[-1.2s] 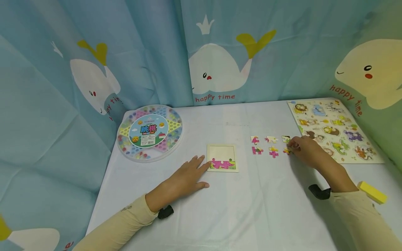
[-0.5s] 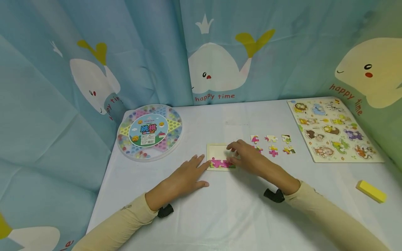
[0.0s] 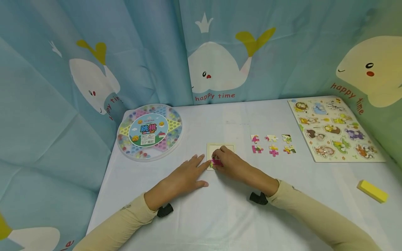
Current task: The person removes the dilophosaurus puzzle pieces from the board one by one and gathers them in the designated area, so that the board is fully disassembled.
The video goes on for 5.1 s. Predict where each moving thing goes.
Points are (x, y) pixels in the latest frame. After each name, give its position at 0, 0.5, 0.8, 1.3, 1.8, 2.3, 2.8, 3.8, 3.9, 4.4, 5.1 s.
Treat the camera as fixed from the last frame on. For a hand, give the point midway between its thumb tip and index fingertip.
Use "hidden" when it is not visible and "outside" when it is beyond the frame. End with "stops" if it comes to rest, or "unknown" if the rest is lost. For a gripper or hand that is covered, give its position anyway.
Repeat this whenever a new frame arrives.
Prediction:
pink and green jigsaw corner piece: (212, 164) (213, 163) (214, 160) (229, 151) (261, 153) (260, 162) stops
pink jigsaw edge piece: (221, 164) (221, 164) (221, 164) (221, 164) (221, 164) (221, 164) (221, 164) (221, 163) (221, 163) (223, 164) (271, 150)
right hand: (222, 163) (222, 163) (223, 161) (240, 151) (272, 152) (268, 160) (257, 157) (233, 164) (232, 164) (234, 165) (283, 151)

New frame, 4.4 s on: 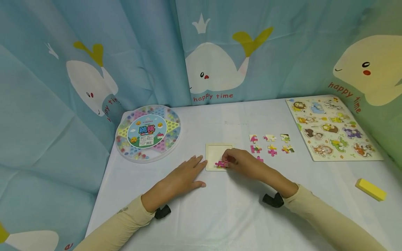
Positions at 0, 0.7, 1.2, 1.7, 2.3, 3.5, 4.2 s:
pink jigsaw edge piece: (222, 164) (270, 150) (279, 164) (276, 164) hidden (277, 164) (277, 164)
right hand: (233, 165) (282, 150) (292, 161) (285, 162) (251, 158) (236, 162) unknown

